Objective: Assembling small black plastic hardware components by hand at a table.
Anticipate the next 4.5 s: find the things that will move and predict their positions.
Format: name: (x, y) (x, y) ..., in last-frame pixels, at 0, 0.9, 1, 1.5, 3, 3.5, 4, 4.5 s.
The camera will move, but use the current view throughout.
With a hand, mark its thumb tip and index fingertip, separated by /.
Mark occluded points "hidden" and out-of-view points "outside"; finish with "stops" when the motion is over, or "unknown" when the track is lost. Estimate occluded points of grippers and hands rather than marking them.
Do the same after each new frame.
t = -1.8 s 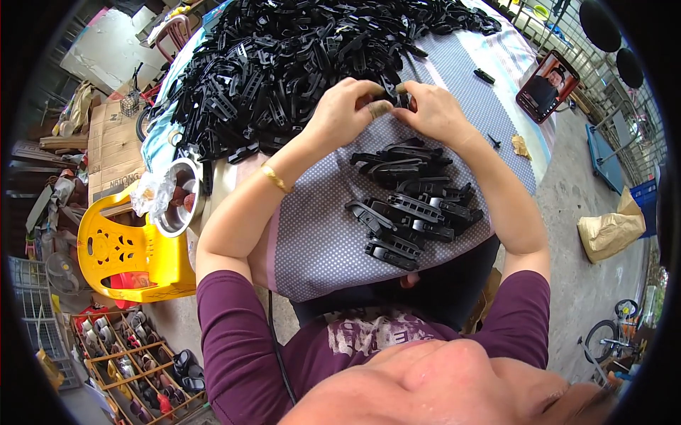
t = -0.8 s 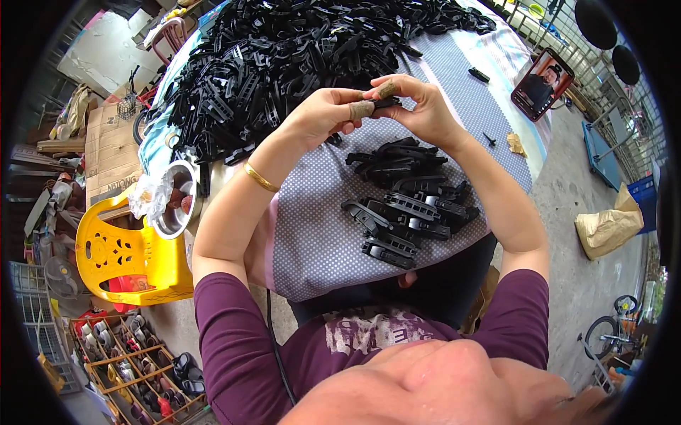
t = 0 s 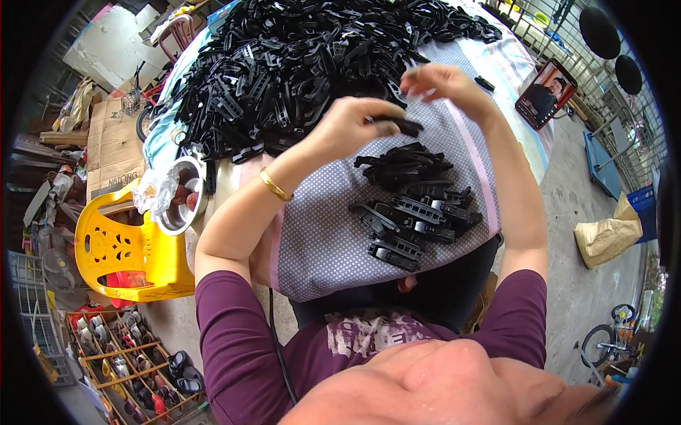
black plastic clip: hidden (394, 98) (394, 99) (384, 96) (370, 153) (372, 177) stops
black plastic clip: hidden hidden hidden hidden hidden (384, 101) (369, 107) (365, 109)
left hand: (397, 135)/(404, 116) (375, 119)/(389, 92) (375, 116)/(387, 91) (376, 104)/(380, 86) (332, 120)/(331, 113) (329, 124)/(326, 119) (357, 123)/(364, 103) (361, 127)/(370, 100)
right hand: (414, 80)/(407, 77) (389, 107)/(402, 103) (385, 110)/(395, 103) (395, 103)/(391, 82) (377, 157)/(367, 143) (379, 118)/(376, 100) (376, 119)/(374, 99) (374, 115)/(370, 93)

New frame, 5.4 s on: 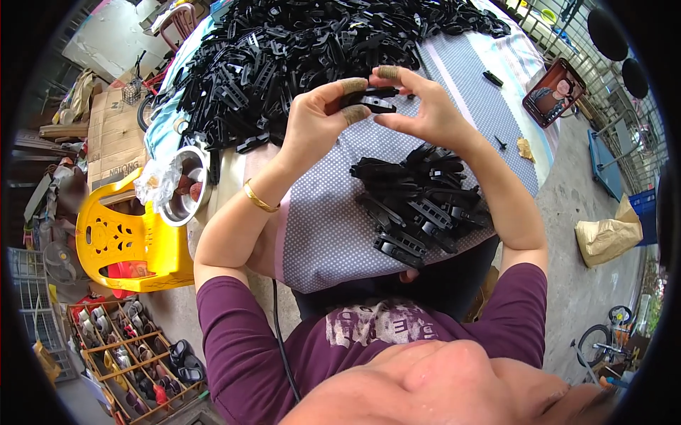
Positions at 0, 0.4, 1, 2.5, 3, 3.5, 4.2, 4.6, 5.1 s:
large heap of black plastic parts: (303, 53) (303, 53) (303, 53) (324, 57) (352, 53) (358, 66) (324, 70) (330, 108) (330, 108)
small pile of black plastic clips: (418, 202) (418, 202) (435, 245) hidden hidden hidden hidden hidden hidden
left hand: (366, 112)/(363, 85) (370, 118)/(371, 93) (421, 260)/(423, 201) outside (375, 2)/(361, 9) (391, 28)/(388, 24) (403, 138)/(400, 88) (406, 136)/(399, 98) (223, 254)/(239, 240)
right hand: (380, 117)/(374, 88) (388, 123)/(378, 100) (445, 237)/(443, 194) outside (382, 6)/(398, 12) (391, 33)/(407, 45) (439, 53)/(436, 36) (478, 67)/(480, 57) (486, 123)/(488, 110)

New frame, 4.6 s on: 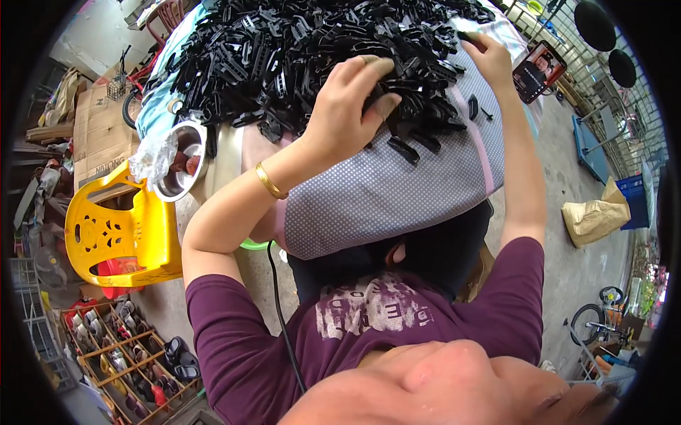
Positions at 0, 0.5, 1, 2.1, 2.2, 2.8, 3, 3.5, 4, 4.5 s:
black plastic clip: hidden hidden hidden (417, 137) (416, 140) (403, 151) (414, 154) (419, 188) (420, 210) (420, 210)
left hand: (396, 100)/(388, 66) (223, 217)/(239, 204) (204, 233)/(198, 228) (396, 140)/(402, 132) (397, 141)/(403, 132) (410, 164)/(412, 142) (411, 167)/(421, 138) (413, 202)/(426, 176) (394, 144)/(410, 108) (401, 136)/(395, 118)
right hand: (460, 45)/(461, 36) (469, 93)/(469, 82) (483, 103)/(476, 83) (430, 149)/(430, 118) (427, 152)/(427, 122) (423, 169)/(421, 151) (424, 174)/(432, 147) (441, 174)/(441, 159) (420, 143)/(414, 122) (421, 152)/(422, 134)

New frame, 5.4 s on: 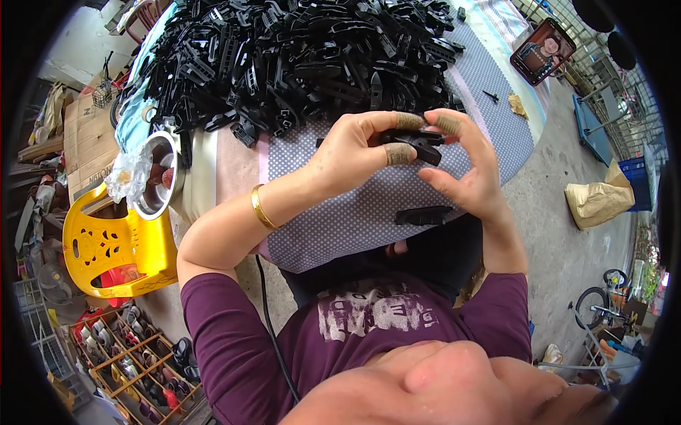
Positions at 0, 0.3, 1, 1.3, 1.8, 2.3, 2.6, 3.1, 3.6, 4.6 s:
black plastic clip: (413, 143) (417, 155) (412, 194) stops
black plastic clip: hidden hidden (406, 151) (436, 142) (406, 154) (408, 153) (402, 151) (418, 167) (407, 171) hidden
black plastic clip: hidden hidden hidden hidden hidden hidden hidden hidden (439, 125) (400, 147)
left hand: (413, 156)/(421, 126) (410, 167)/(425, 136) (337, 99)/(353, 73) (364, 93)/(369, 61) (396, 123)/(405, 138) (410, 164)/(417, 140) (404, 166)/(414, 119) (412, 184)/(430, 140) (353, 94)/(371, 71) (404, 156)/(408, 129)
right hand: (426, 161)/(428, 131) (428, 176)/(433, 147) (418, 165)/(413, 138) (430, 156)/(431, 132) (420, 160)/(417, 147) (413, 165)/(417, 141) (417, 174)/(419, 130) (429, 180)/(434, 162) (442, 135)/(449, 119) (425, 163)/(426, 158)

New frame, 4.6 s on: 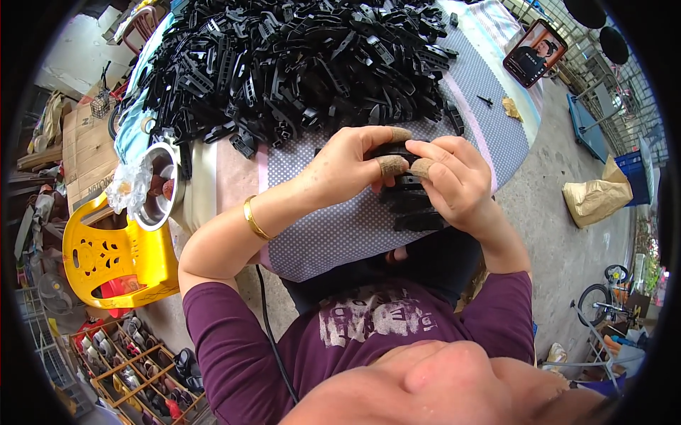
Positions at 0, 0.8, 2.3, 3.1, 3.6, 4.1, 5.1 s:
black plastic clip: (396, 155) (411, 173) (398, 175) hidden hidden hidden hidden
black plastic clip: hidden hidden (386, 127) (413, 163) (413, 180) stops
black plastic clip: hidden hidden hidden hidden (410, 105) (393, 113) (410, 134)
left hand: (400, 164)/(403, 137) (404, 183)/(413, 156) (391, 134)/(394, 104) (406, 171)/(413, 141) (407, 176)/(413, 143) (383, 118)/(393, 102) (398, 144)/(397, 111)
right hand: (421, 170)/(421, 165) (423, 135)/(422, 111) (403, 138)/(403, 112) (430, 157)/(432, 130) (424, 115)/(421, 94) (408, 133)/(400, 112) (405, 145)/(417, 137)

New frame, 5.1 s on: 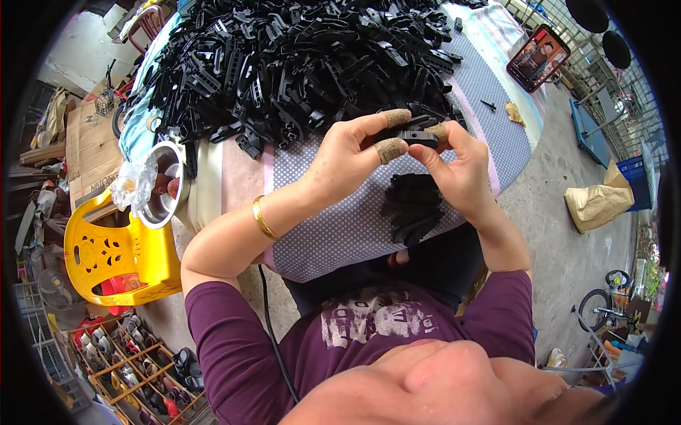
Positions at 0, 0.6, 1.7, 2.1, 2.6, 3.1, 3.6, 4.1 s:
black plastic clip: (415, 137) (420, 163) (408, 179) (408, 179) (408, 179) hidden hidden hidden
black plastic clip: hidden hidden (406, 124) (390, 137) (398, 136) (417, 165) (426, 181) (414, 186)
left hand: (403, 147)/(402, 115) (404, 171)/(426, 131) (402, 141)/(405, 117) (377, 109)/(394, 107) (405, 145)/(410, 133) (405, 185)/(411, 149) (414, 203)/(424, 163) (399, 153)/(403, 144)
right hand: (410, 149)/(422, 141) (424, 170)/(434, 133) (424, 142)/(418, 121) (423, 150)/(415, 133) (428, 156)/(413, 136) (431, 180)/(422, 144) (424, 134)/(423, 115) (439, 142)/(445, 126)

